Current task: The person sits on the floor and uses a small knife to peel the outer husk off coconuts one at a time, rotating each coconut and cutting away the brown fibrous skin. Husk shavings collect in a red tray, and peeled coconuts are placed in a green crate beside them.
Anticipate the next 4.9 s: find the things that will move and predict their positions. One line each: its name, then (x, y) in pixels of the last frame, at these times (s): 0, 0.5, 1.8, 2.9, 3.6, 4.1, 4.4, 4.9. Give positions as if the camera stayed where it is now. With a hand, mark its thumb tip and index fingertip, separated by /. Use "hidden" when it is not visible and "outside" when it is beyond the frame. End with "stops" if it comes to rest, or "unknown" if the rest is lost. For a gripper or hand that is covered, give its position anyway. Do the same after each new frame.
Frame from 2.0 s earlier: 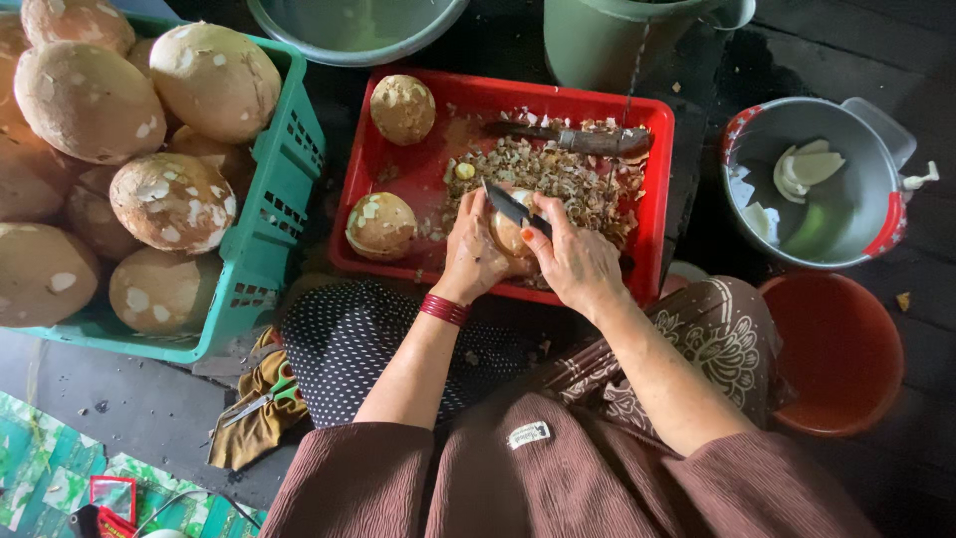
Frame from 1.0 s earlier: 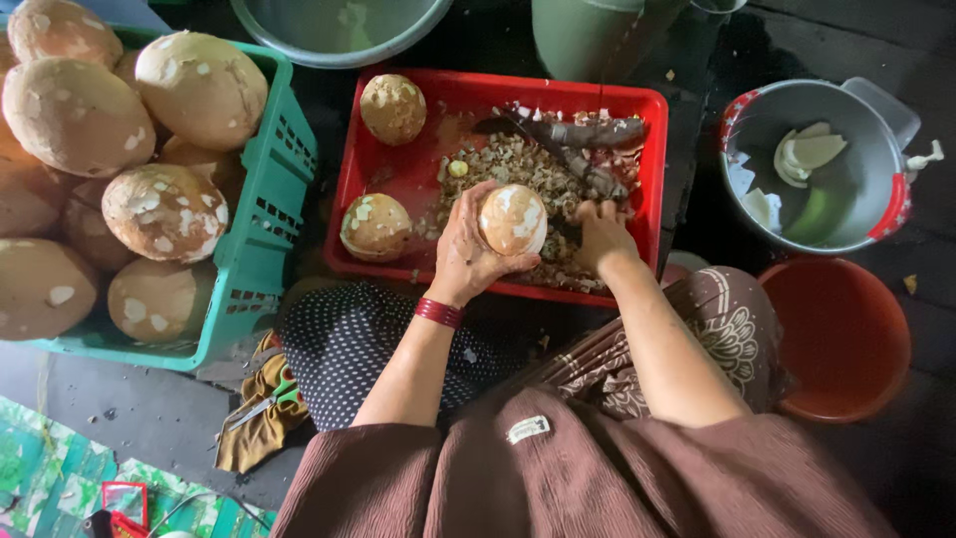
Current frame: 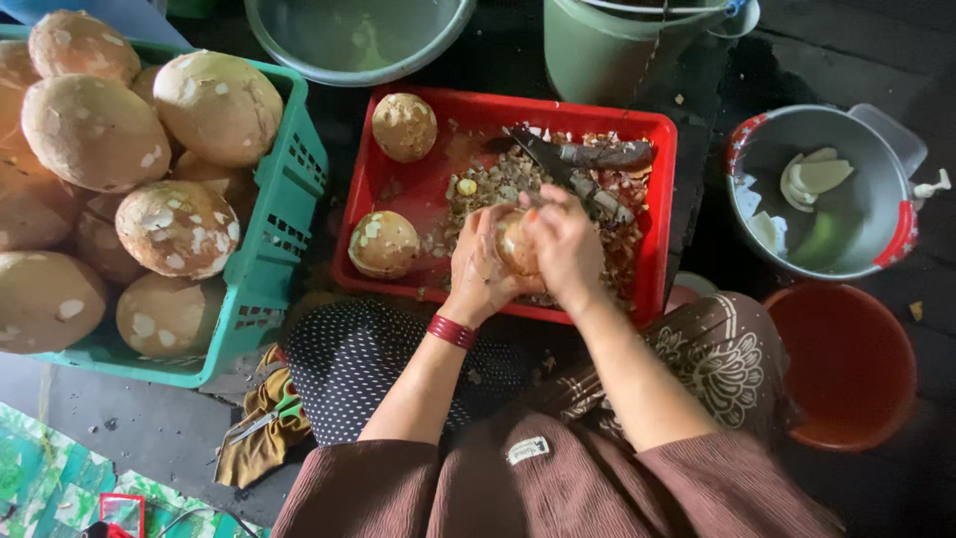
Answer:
small dark paring knife: (541, 198) (526, 195) (501, 227) hidden (539, 209) (528, 201) (532, 198) (499, 240)
right hand: (533, 214)/(528, 216) (525, 218)/(511, 216) (523, 236)/(524, 229) (527, 239)/(532, 215) (541, 221)/(526, 220) (529, 219)/(524, 229) (529, 217)/(527, 222) (530, 230)/(530, 221)

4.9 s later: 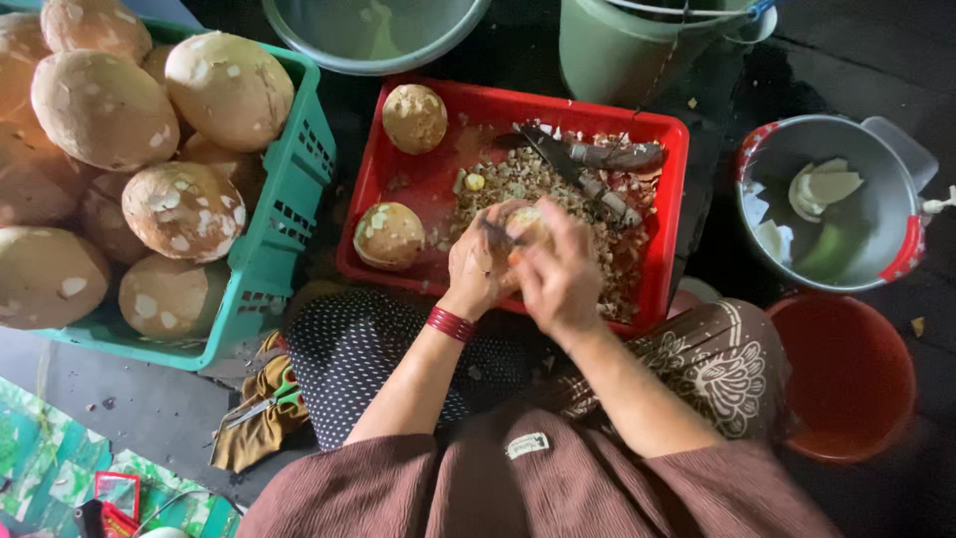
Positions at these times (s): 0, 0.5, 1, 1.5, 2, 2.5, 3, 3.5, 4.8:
partly peeled coconut: (523, 236) (530, 239) (522, 238) (530, 239) (522, 248) (535, 255) (532, 250) (519, 249) (525, 248)
small dark paring knife: (505, 236) (546, 188) (498, 238) (552, 190) (555, 206) (550, 195) (550, 210) (492, 234) (554, 217)
left hand: (544, 260)/(516, 197) (541, 269)/(525, 207) (540, 255)/(518, 196) (547, 274)/(516, 209) (539, 287)/(506, 208) (549, 292)/(523, 219) (548, 277)/(525, 209) (545, 271)/(521, 213) (531, 288)/(539, 215)
right hand: (537, 228)/(537, 218) (541, 218)/(532, 212) (522, 244)/(524, 221) (555, 214)/(546, 208) (557, 217)/(542, 214) (546, 219)/(540, 217) (541, 229)/(541, 223) (532, 244)/(534, 218) (559, 230)/(535, 216)

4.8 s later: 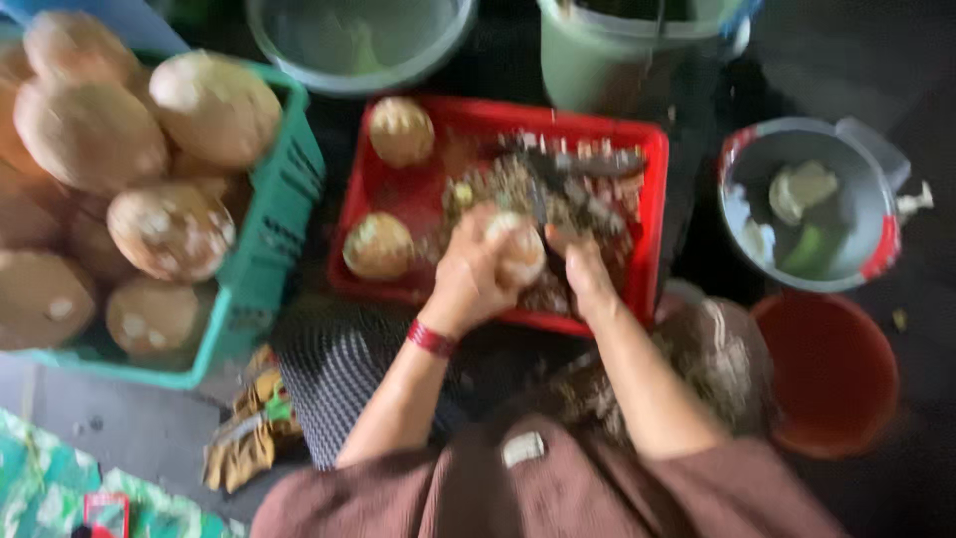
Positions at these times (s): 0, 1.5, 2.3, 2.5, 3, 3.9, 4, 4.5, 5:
small dark paring knife: (541, 218) (483, 257) (482, 239) (529, 194) (520, 216) (532, 189) (534, 186) (532, 194) (486, 217)
left hand: (520, 289)/(525, 217) (533, 271)/(499, 201) (537, 268)/(514, 207) (528, 280)/(505, 212) (532, 262)/(507, 205) (535, 266)/(496, 201) (534, 276)/(493, 206) (535, 278)/(499, 208) (531, 257)/(508, 206)
right hand: (545, 231)/(521, 218) (508, 253)/(513, 241) (508, 248)/(511, 228) (521, 217)/(510, 221) (531, 223)/(531, 218) (523, 229)/(529, 228) (530, 214)/(519, 209) (525, 220)/(519, 215) (513, 232)/(516, 227)

